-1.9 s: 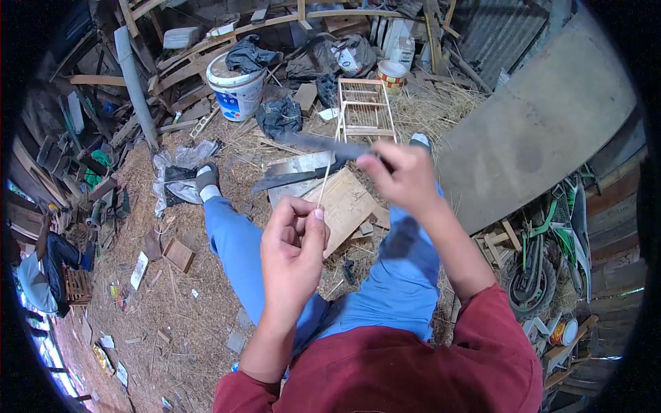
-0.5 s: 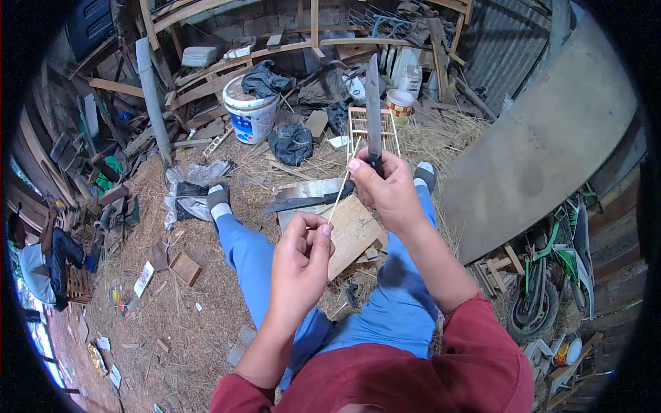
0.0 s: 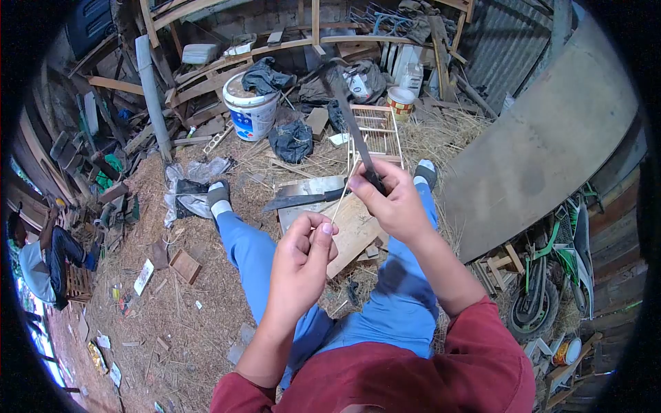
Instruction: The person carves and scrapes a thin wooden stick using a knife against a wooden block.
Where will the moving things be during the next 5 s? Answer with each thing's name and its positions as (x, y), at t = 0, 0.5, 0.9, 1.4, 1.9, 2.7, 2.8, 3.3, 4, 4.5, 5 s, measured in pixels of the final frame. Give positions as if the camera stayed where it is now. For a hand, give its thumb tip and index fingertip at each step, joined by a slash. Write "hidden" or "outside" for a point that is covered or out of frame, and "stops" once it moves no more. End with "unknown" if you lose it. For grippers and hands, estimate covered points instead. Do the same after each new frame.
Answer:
small knife with black handle: (357, 139) (327, 216) (327, 210) (346, 181) (344, 169) (343, 158) (346, 171) (328, 218) stops
thin wooden stick: (346, 184) (347, 174) (344, 171) (343, 179) (335, 174) (320, 196) (324, 207) (315, 219) stops
left hand: (328, 223)/(333, 229) (323, 225)/(331, 223) (319, 225)/(327, 228) (327, 225)/(336, 231) (314, 219)/(321, 221) (305, 209)/(302, 211) (304, 216)/(301, 217) (295, 233)/(291, 233) stops
right hand: (351, 181)/(354, 183) (348, 223)/(363, 217) (345, 221)/(368, 212) (359, 193)/(377, 192) (382, 156)/(381, 172) (339, 171)/(342, 181) (345, 182)/(344, 191) (334, 224)/(336, 226) (328, 222)/(332, 228) (325, 227)/(328, 233) (329, 223)/(332, 231)

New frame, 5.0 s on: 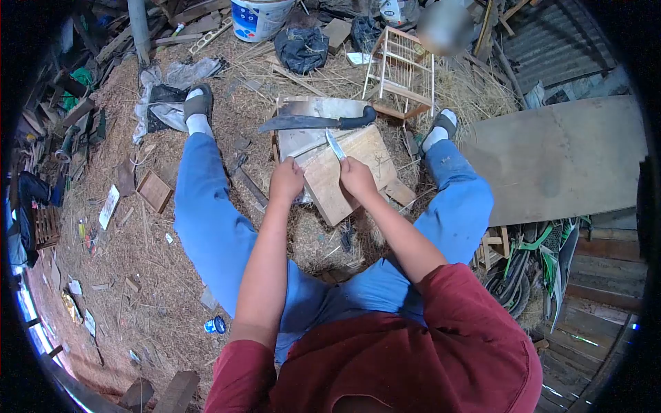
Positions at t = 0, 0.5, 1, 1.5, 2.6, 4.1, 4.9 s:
small knife with black handle: (337, 149) (343, 149) (331, 152) (327, 156) (343, 144) (320, 165) (338, 152)
right hand: (343, 159)/(343, 168) (349, 156)/(349, 165) (339, 161)/(341, 170) (338, 164)/(339, 174) (349, 154)/(349, 163) (332, 172)/(333, 180) (345, 161)/(347, 170)

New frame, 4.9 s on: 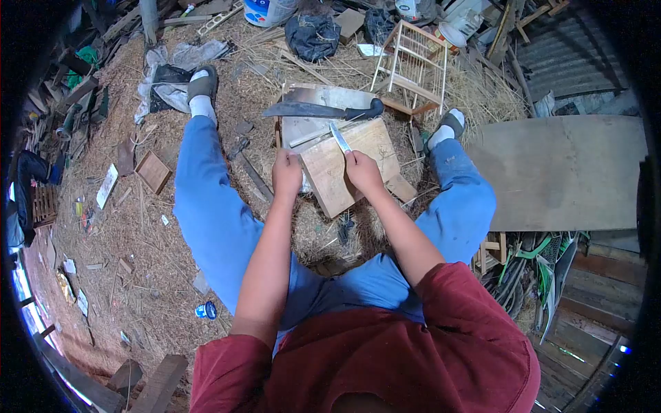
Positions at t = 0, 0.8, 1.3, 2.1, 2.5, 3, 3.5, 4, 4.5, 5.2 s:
small knife with black handle: (342, 142) (342, 152) (344, 152) (351, 149) (349, 151) (334, 160) (329, 165) (328, 165) (323, 165) (355, 151)
right hand: (349, 152)/(350, 161) (349, 162)/(349, 171) (350, 164)/(351, 174) (356, 162)/(356, 170) (354, 162)/(355, 172) (341, 172)/(344, 182) (336, 176)/(337, 186) (335, 176)/(336, 185) (331, 175)/(332, 184) (356, 163)/(356, 172)

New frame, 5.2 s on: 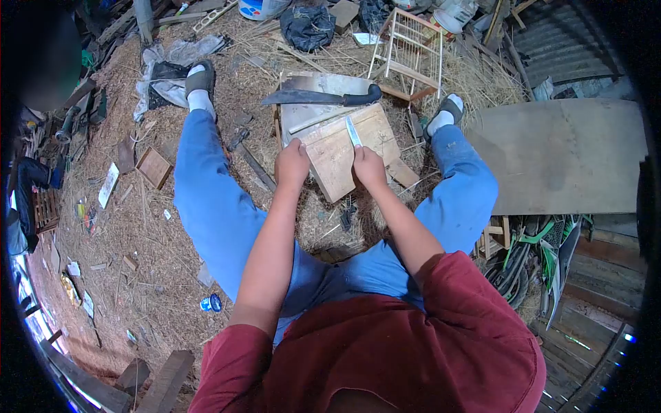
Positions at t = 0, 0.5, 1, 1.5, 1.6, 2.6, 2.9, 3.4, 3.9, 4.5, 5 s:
small knife with black handle: (354, 135) (332, 147) (334, 149) (329, 151) (357, 136) (345, 140) (339, 141) (361, 132) (331, 150) (327, 153) (324, 151)
right hand: (356, 147)/(356, 156) (342, 157)/(343, 167) (339, 159)/(341, 168) (341, 161)/(344, 170) (360, 147)/(358, 155) (351, 150)/(350, 157) (348, 153)/(347, 158) (362, 145)/(361, 154) (344, 157)/(345, 164) (339, 163)/(341, 171) (333, 164)/(336, 172)

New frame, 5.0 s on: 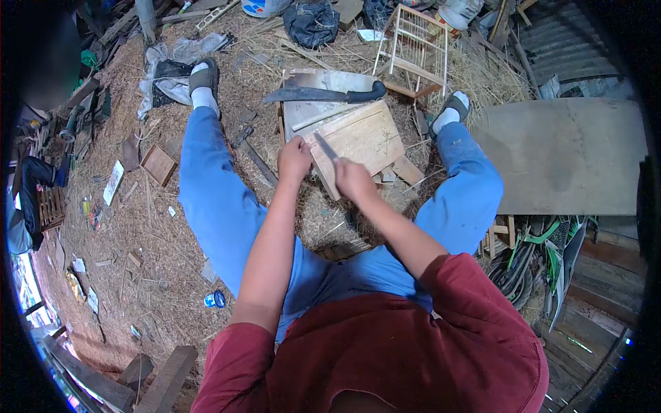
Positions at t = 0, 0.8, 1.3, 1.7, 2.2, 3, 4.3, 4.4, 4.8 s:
small knife with black handle: (327, 149) (340, 139) (347, 136) (324, 151) (333, 146) (346, 136) (374, 127) (366, 131) (359, 137)
left hand: (308, 145)/(303, 150) (309, 146)/(306, 152) (308, 146)/(304, 151) (308, 145)/(305, 152) (306, 147)/(305, 152) (309, 145)/(307, 149) (316, 143)/(303, 137) stops
right hand: (337, 161)/(340, 169) (347, 150)/(348, 160) (352, 148)/(351, 157) (333, 162)/(337, 170) (341, 156)/(343, 166) (352, 148)/(353, 159) (375, 140)/(373, 148) (371, 144)/(369, 152) (367, 148)/(364, 157)

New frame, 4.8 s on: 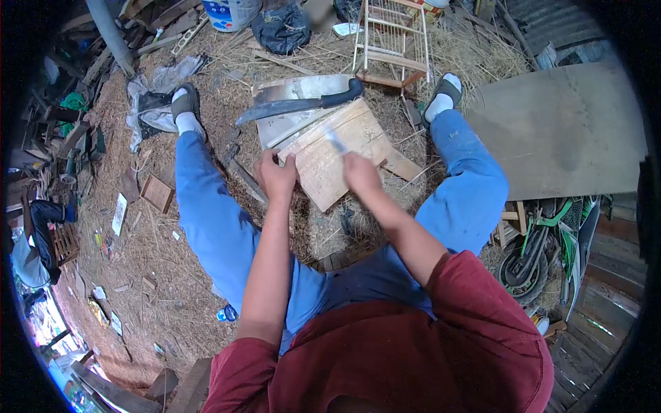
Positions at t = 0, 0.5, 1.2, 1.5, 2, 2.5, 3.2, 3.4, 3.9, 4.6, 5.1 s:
small knife with black handle: (338, 144) (403, 110) (369, 128) (356, 137) (374, 136) (316, 163) (317, 164) (315, 170) (340, 151) (326, 166) (349, 150)
thin wooden stick: (312, 139) (318, 135) (344, 124) (338, 121) (321, 130) (307, 146) (304, 147) stops
left hand: (291, 157)/(276, 153) (287, 163)/(273, 154) (323, 140)/(324, 137) (321, 136)/(319, 133) (290, 142)/(284, 143) (285, 165)/(281, 167) (287, 167)/(283, 169) (286, 166)/(284, 167) (286, 168)/(282, 168) (287, 165)/(284, 166) (281, 168)/(278, 170)
right hand: (347, 154)/(347, 163) (407, 119)/(403, 126) (378, 141)/(376, 149) (366, 148)/(367, 157) (378, 143)/(378, 148) (329, 175)/(338, 177) (328, 176)/(340, 182) (329, 177)/(342, 184) (346, 164)/(355, 175) (342, 174)/(353, 182) (356, 162)/(365, 172)

